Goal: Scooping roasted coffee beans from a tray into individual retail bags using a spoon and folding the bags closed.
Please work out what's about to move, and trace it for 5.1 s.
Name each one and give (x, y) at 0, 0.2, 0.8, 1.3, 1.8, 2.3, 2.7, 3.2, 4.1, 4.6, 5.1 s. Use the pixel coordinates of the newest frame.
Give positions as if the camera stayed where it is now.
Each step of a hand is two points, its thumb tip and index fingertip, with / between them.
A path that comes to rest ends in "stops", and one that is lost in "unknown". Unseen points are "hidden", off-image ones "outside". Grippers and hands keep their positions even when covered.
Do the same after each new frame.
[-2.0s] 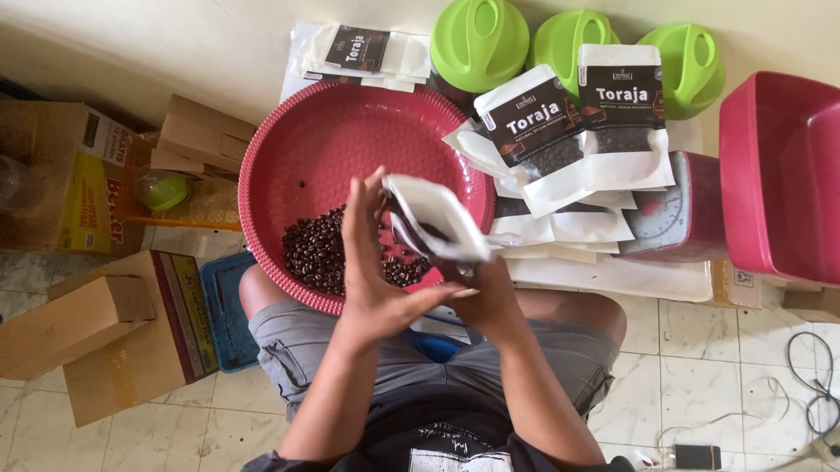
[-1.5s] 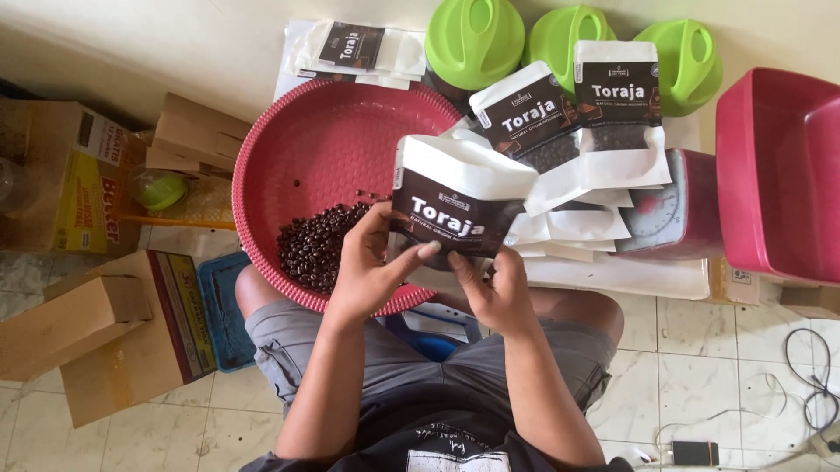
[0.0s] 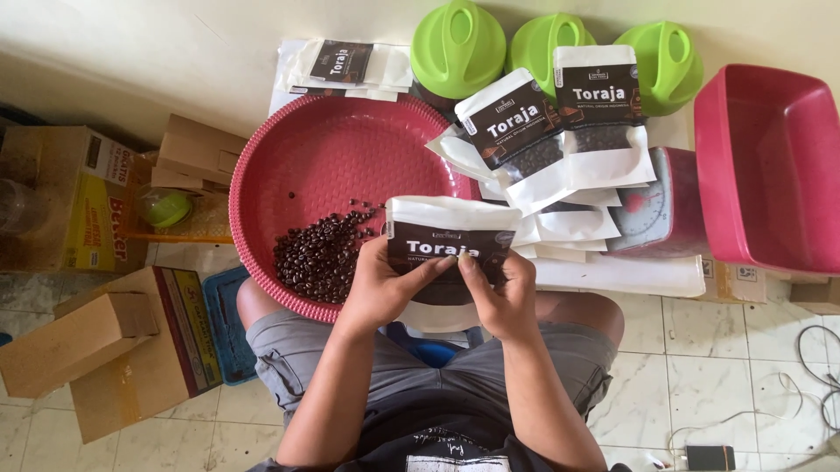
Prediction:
white and black Toraja coffee pouch: (449, 249) (441, 262) (452, 292) (449, 295) (449, 289) (469, 282) (462, 274) (466, 283) (457, 280) (466, 277) (473, 286)
left hand: (454, 262)/(444, 249) (447, 250)/(440, 244) (453, 268)/(449, 265) (454, 273)/(445, 279) (449, 269)/(443, 272) (440, 260)/(429, 258) (432, 253)/(419, 257) (456, 271)/(445, 271) (461, 276)/(446, 277) (440, 263)/(422, 264) (473, 290)/(459, 289)
right hand: (464, 258)/(461, 272) (458, 260)/(455, 275) (462, 261)/(459, 273) (455, 267)/(453, 281) (484, 267)/(477, 279) (503, 258)/(500, 270) (511, 256)/(510, 257) (509, 262)/(506, 267) (468, 270)/(477, 273) (516, 260)/(517, 265) (470, 278)/(472, 284)

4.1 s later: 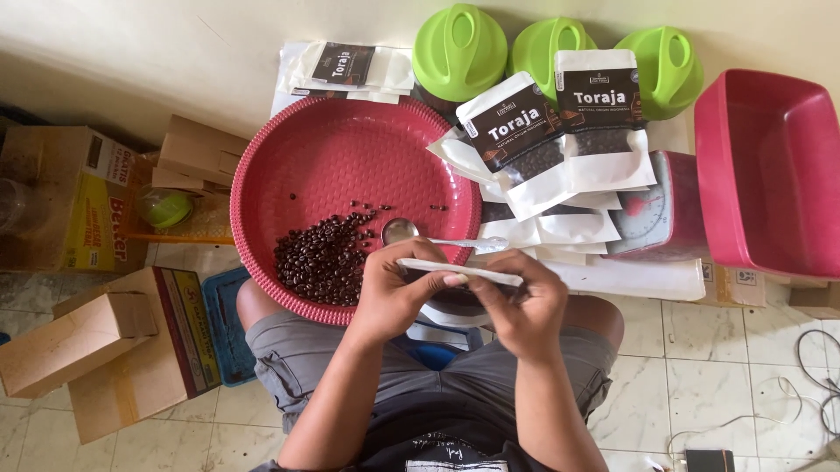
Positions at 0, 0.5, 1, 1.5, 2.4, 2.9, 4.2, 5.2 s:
white and black Toraja coffee pouch: (459, 282) (468, 279) (475, 287) (477, 278) (471, 287) (463, 281) (470, 282) (462, 278)
left hand: (463, 278)/(448, 279) (442, 264)/(424, 266) (475, 292)/(460, 290) (444, 266)/(433, 270) (464, 281)/(455, 283) (440, 266)/(432, 270) (454, 269)/(444, 277) (451, 264)/(443, 270)
right hand: (470, 272)/(479, 275) (518, 262)/(519, 267) (472, 280)/(474, 286) (522, 271)/(523, 275) (457, 279)/(456, 284) (474, 273)/(474, 282) (474, 272)/(474, 281) (483, 271)/(485, 281)

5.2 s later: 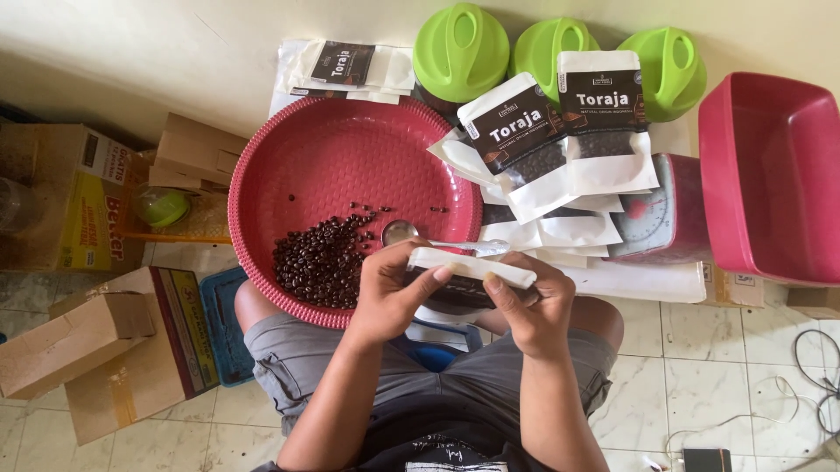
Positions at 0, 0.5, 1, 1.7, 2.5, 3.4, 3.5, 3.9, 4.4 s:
left hand: (453, 268)/(444, 274) (441, 263)/(435, 266) (457, 274)/(451, 275) (471, 279)/(464, 282) (441, 262)/(434, 265) (471, 290)/(458, 288) (475, 293)/(462, 291) (442, 266)/(434, 266) (462, 274)/(450, 278)
right hand: (486, 276)/(488, 286) (509, 266)/(509, 279) (486, 274)/(484, 273) (470, 272)/(466, 278) (516, 268)/(514, 284) (474, 276)/(471, 291) (467, 282)/(470, 291) (511, 265)/(507, 276) (506, 269)/(500, 276)

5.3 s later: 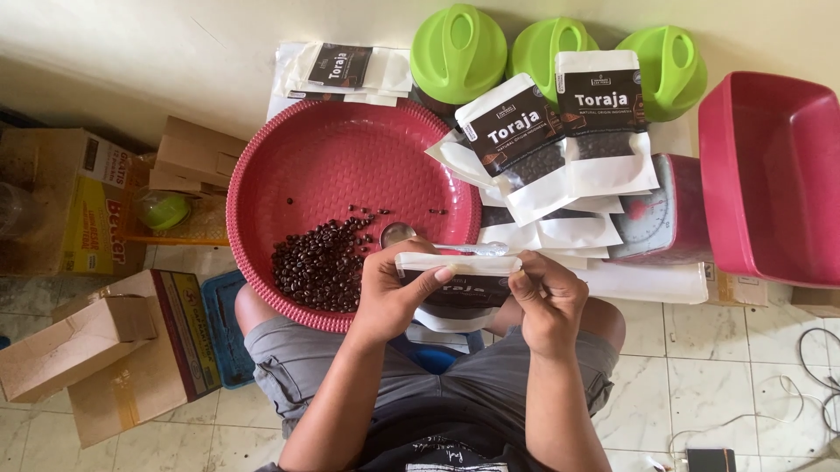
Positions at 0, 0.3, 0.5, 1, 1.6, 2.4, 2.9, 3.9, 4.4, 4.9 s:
white and black Toraja coffee pouch: (462, 287) (463, 287) (464, 287) (465, 288) (466, 285) (465, 286) (445, 276) (582, 106) (544, 144) (544, 144)
left hand: (453, 271)/(444, 275) (452, 271)/(441, 275) (453, 272)/(441, 276) (452, 271)/(442, 275) (452, 271)/(444, 275) (458, 272)/(450, 276) (430, 258)/(430, 260) (326, 225)/(348, 201) (322, 218)/(338, 199) (259, 233)/(274, 221)
right hand: (513, 269)/(506, 285) (513, 267)/(507, 285) (518, 272)/(511, 289) (532, 265)/(506, 281) (520, 265)/(513, 290) (493, 269)/(485, 273) (447, 288)/(448, 278) (615, 195)/(662, 169) (531, 237)/(533, 218) (472, 251)/(477, 235)

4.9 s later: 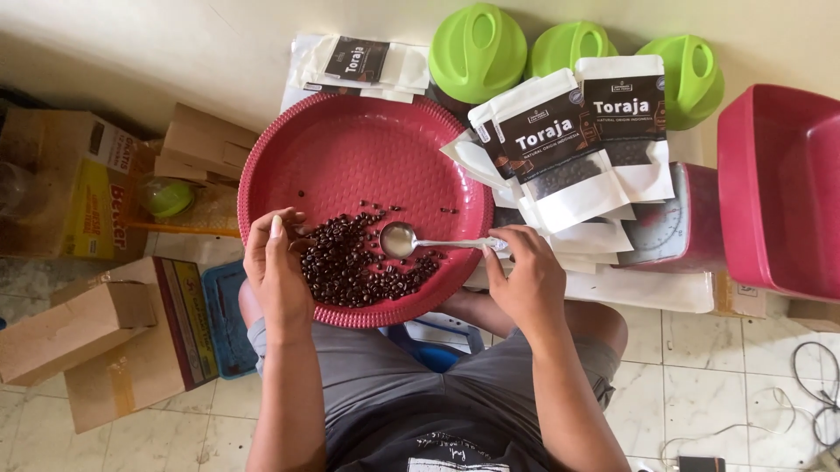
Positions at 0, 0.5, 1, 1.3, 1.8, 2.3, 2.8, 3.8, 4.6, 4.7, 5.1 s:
metal spoon: (437, 243) (427, 245) (401, 248) (395, 205) (335, 182) (332, 266) (362, 249) (404, 283) (422, 254) (424, 253) (433, 254)
left hand: (275, 224)/(289, 212) (261, 222)/(274, 212) (245, 228)/(270, 209) (248, 232)/(275, 214) (233, 241)/(262, 209) (238, 241)/(263, 208) (313, 228)/(289, 212) (320, 255)/(343, 215) (313, 259)/(335, 229) (315, 259)/(337, 229) (319, 256)/(340, 230)
right hand: (485, 251)/(491, 236) (469, 260)/(479, 250) (441, 246)/(430, 238) (428, 228)/(422, 221) (367, 200)/(349, 192) (390, 273)/(360, 283) (407, 266)/(386, 267) (432, 280)/(418, 289) (476, 251)/(460, 261) (473, 254)/(458, 263) (483, 256)/(468, 263)

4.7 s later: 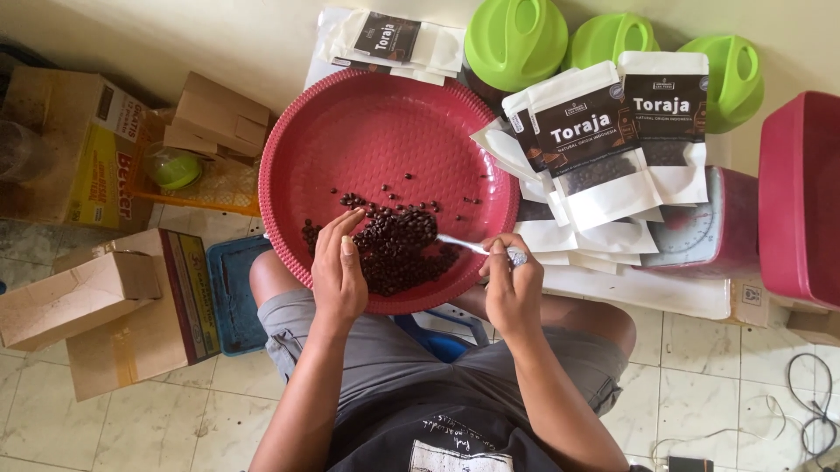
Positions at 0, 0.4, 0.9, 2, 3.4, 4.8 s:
metal spoon: (457, 241) (464, 243) (469, 239) (620, 253) (456, 188) (497, 213)
spoonful of roasted coffee beans: (416, 227) (423, 231) (430, 222) (558, 210) (828, 248) (828, 248)
left hand: (343, 242)/(364, 212) (347, 239)/(366, 213) (349, 238)/(368, 212) (394, 244)/(390, 229) (311, 240)/(338, 213) (355, 225)/(358, 222)
right hand: (501, 246)/(484, 254) (511, 248)/(494, 255) (518, 245)/(498, 253) (693, 296)/(709, 294) (470, 212)/(456, 205) (517, 251)/(509, 246)

